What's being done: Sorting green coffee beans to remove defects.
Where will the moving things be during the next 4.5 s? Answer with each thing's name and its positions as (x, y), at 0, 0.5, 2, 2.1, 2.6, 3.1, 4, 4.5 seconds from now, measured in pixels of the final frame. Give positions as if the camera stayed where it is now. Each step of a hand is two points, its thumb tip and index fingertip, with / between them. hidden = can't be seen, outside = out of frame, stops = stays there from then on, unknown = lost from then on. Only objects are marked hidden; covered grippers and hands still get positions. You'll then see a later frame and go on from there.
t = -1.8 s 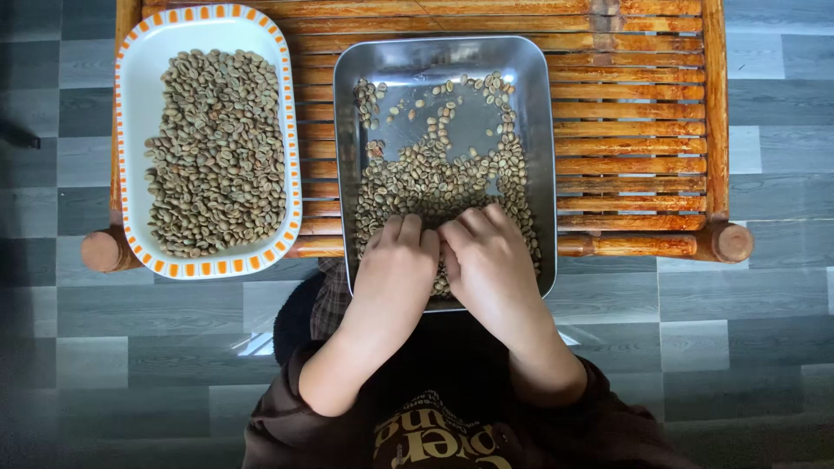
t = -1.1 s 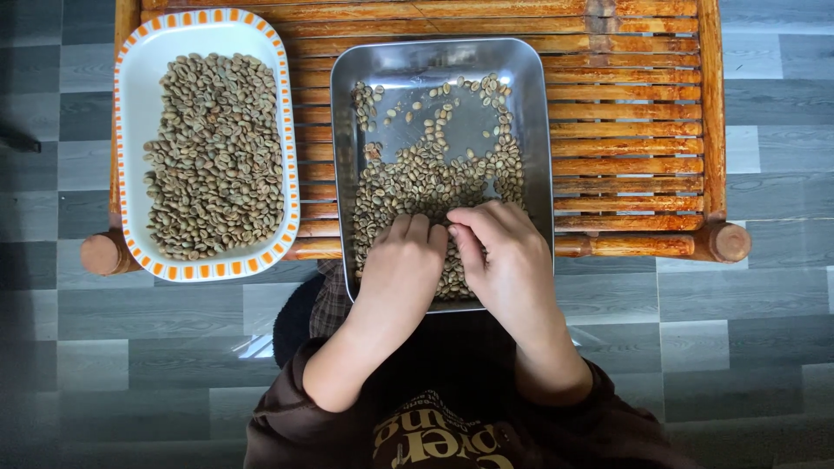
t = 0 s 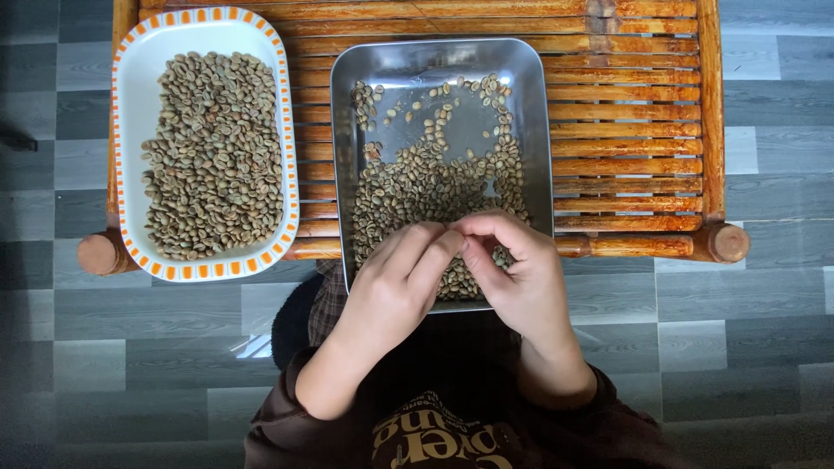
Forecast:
left hand: (454, 255)/(468, 235) (303, 213)/(307, 230) (426, 236)/(435, 221) (427, 238)/(432, 222) (334, 224)/(345, 219) (407, 223)/(406, 210) (385, 204)/(400, 205) (371, 219)/(382, 213)
right hand: (457, 241)/(451, 235) (426, 257)/(417, 234) (437, 274)/(426, 201) (434, 275)/(423, 201) (445, 242)/(434, 193) (472, 223)/(460, 190) (439, 236)/(422, 215) (433, 244)/(405, 225)

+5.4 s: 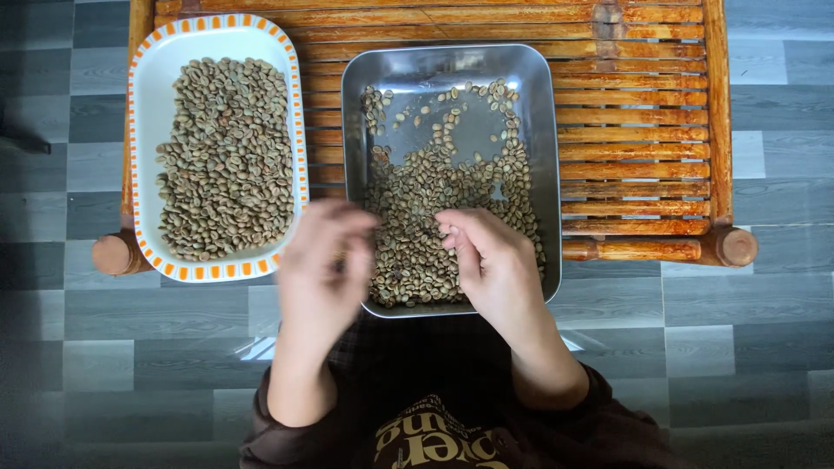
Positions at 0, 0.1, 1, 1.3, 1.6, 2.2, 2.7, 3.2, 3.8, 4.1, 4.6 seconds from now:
left hand: (349, 231)/(375, 222) (388, 249)/(414, 242) (288, 209)/(298, 200) (389, 227)/(397, 220) (435, 243)/(443, 227) (424, 238)/(437, 235) (425, 246)/(435, 250) (416, 246)/(421, 256) (295, 225)/(306, 233) (255, 208)/(238, 196) (343, 216)/(352, 209)
right hand: (457, 228)/(434, 218) (458, 227)/(438, 219) (428, 253)/(414, 233) (432, 243)/(418, 241) (440, 238)/(433, 234) (447, 243)/(431, 235) (441, 254)/(434, 248) (446, 242)/(443, 224) (455, 233)/(435, 210) (420, 254)/(394, 234) (424, 252)/(395, 234)

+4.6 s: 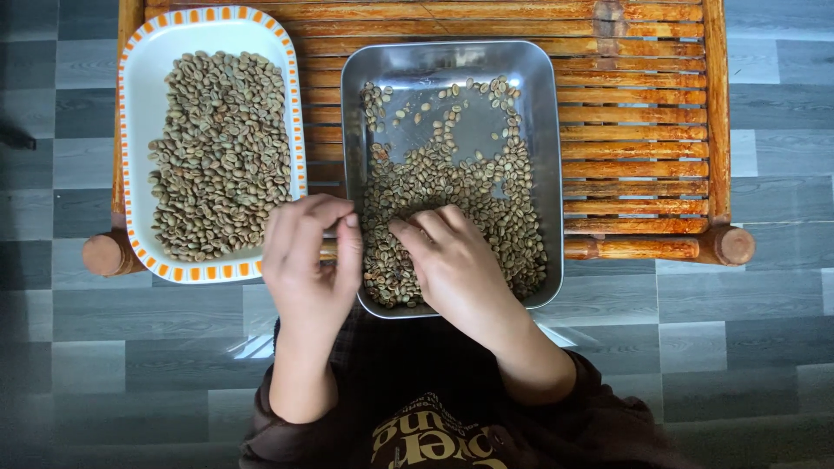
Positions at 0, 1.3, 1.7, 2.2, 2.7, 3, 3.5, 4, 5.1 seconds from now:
left hand: (342, 213)/(351, 206) (427, 240)/(433, 234) (427, 245)/(427, 245) (331, 212)/(326, 197) (432, 261)/(449, 245) (368, 230)/(355, 241) (271, 206)/(258, 193) (401, 230)/(400, 221) (418, 228)/(422, 231)
right hand: (423, 249)/(394, 231) (443, 251)/(422, 232) (446, 238)/(435, 226) (458, 228)/(453, 222) (439, 255)/(437, 252) (432, 256)/(417, 244) (418, 275)/(393, 248) (501, 211)/(477, 192) (454, 245)/(439, 229)

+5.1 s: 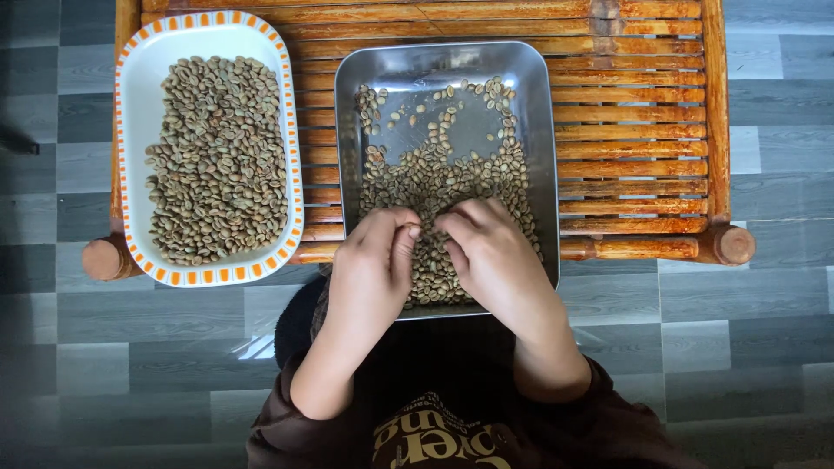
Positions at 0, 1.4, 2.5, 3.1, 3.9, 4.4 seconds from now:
left hand: (415, 227)/(419, 231) (351, 237)/(395, 219) (407, 247)/(418, 239) (338, 248)/(345, 236) (403, 271)/(410, 260) (426, 266)/(440, 252)
right hand: (452, 244)/(437, 228) (464, 224)/(450, 220) (452, 264)/(419, 247) (395, 272)/(376, 249) (452, 256)/(428, 231) (482, 264)/(437, 234)

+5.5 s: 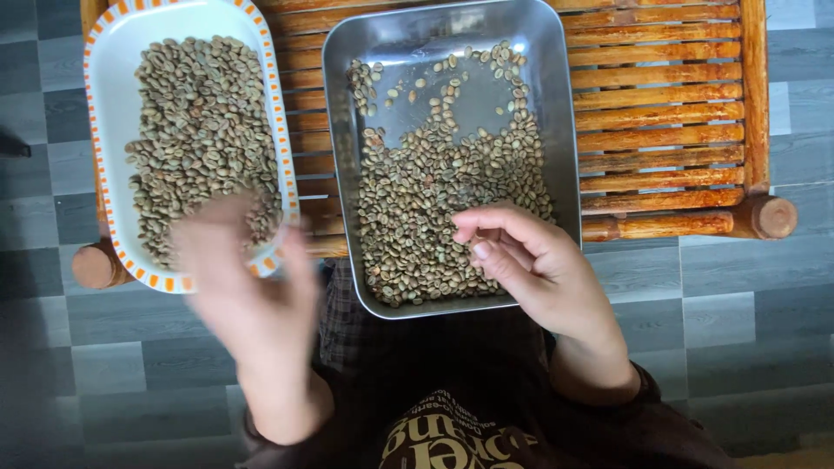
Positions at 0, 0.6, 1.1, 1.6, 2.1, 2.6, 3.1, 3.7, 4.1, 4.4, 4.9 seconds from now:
small handful of green coffee beans: hidden hidden hidden hidden hidden hidden (456, 216) (453, 235) (478, 227) (479, 210) (463, 220)
left hand: (291, 222)/(255, 197) (446, 276)/(451, 263) (446, 248)/(465, 235) (418, 232)/(457, 219) (211, 218)/(190, 188) (308, 221)/(320, 207) (418, 231)/(428, 216) (428, 226)/(448, 215) (406, 252)/(424, 242) (384, 237)/(388, 227) (453, 236)/(449, 216)
right hand: (475, 254)/(458, 221) (490, 242)/(468, 217) (489, 234)/(473, 218) (462, 243)/(454, 228) (432, 275)/(408, 259) (446, 241)/(425, 229) (507, 206)/(446, 176) (472, 246)/(442, 195) (492, 220)/(471, 177) (505, 205)/(479, 160) (500, 214)/(454, 172)

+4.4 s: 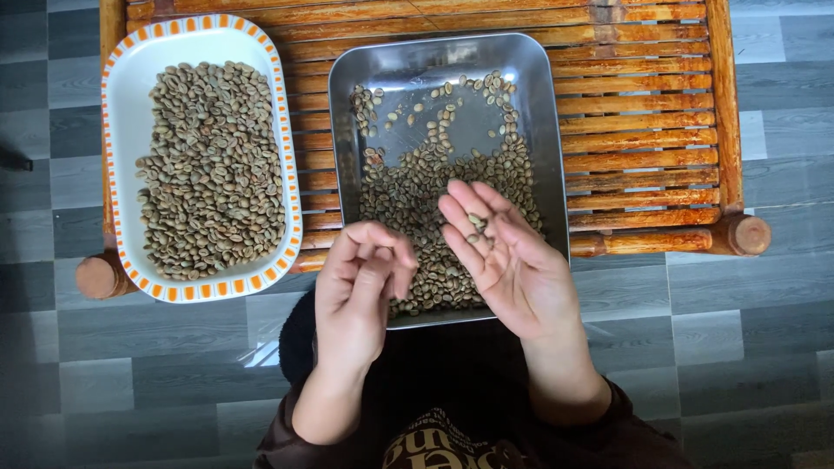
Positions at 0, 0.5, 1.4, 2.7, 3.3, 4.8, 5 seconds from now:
small handful of green coffee beans: (477, 227) (462, 236) (454, 240) hidden (459, 240) hidden hidden
left hand: (385, 252)/(390, 243) (451, 252)/(448, 233) (430, 249)/(423, 237) (444, 248)/(445, 241) (393, 251)/(404, 274) (230, 222)/(189, 185) (270, 220)/(252, 191)
right hand: (501, 223)/(477, 180) (497, 231)/(453, 190) (471, 256)/(442, 203) (454, 264)/(435, 209) (476, 240)/(446, 191) (392, 294)/(376, 267) (408, 272)/(391, 266)

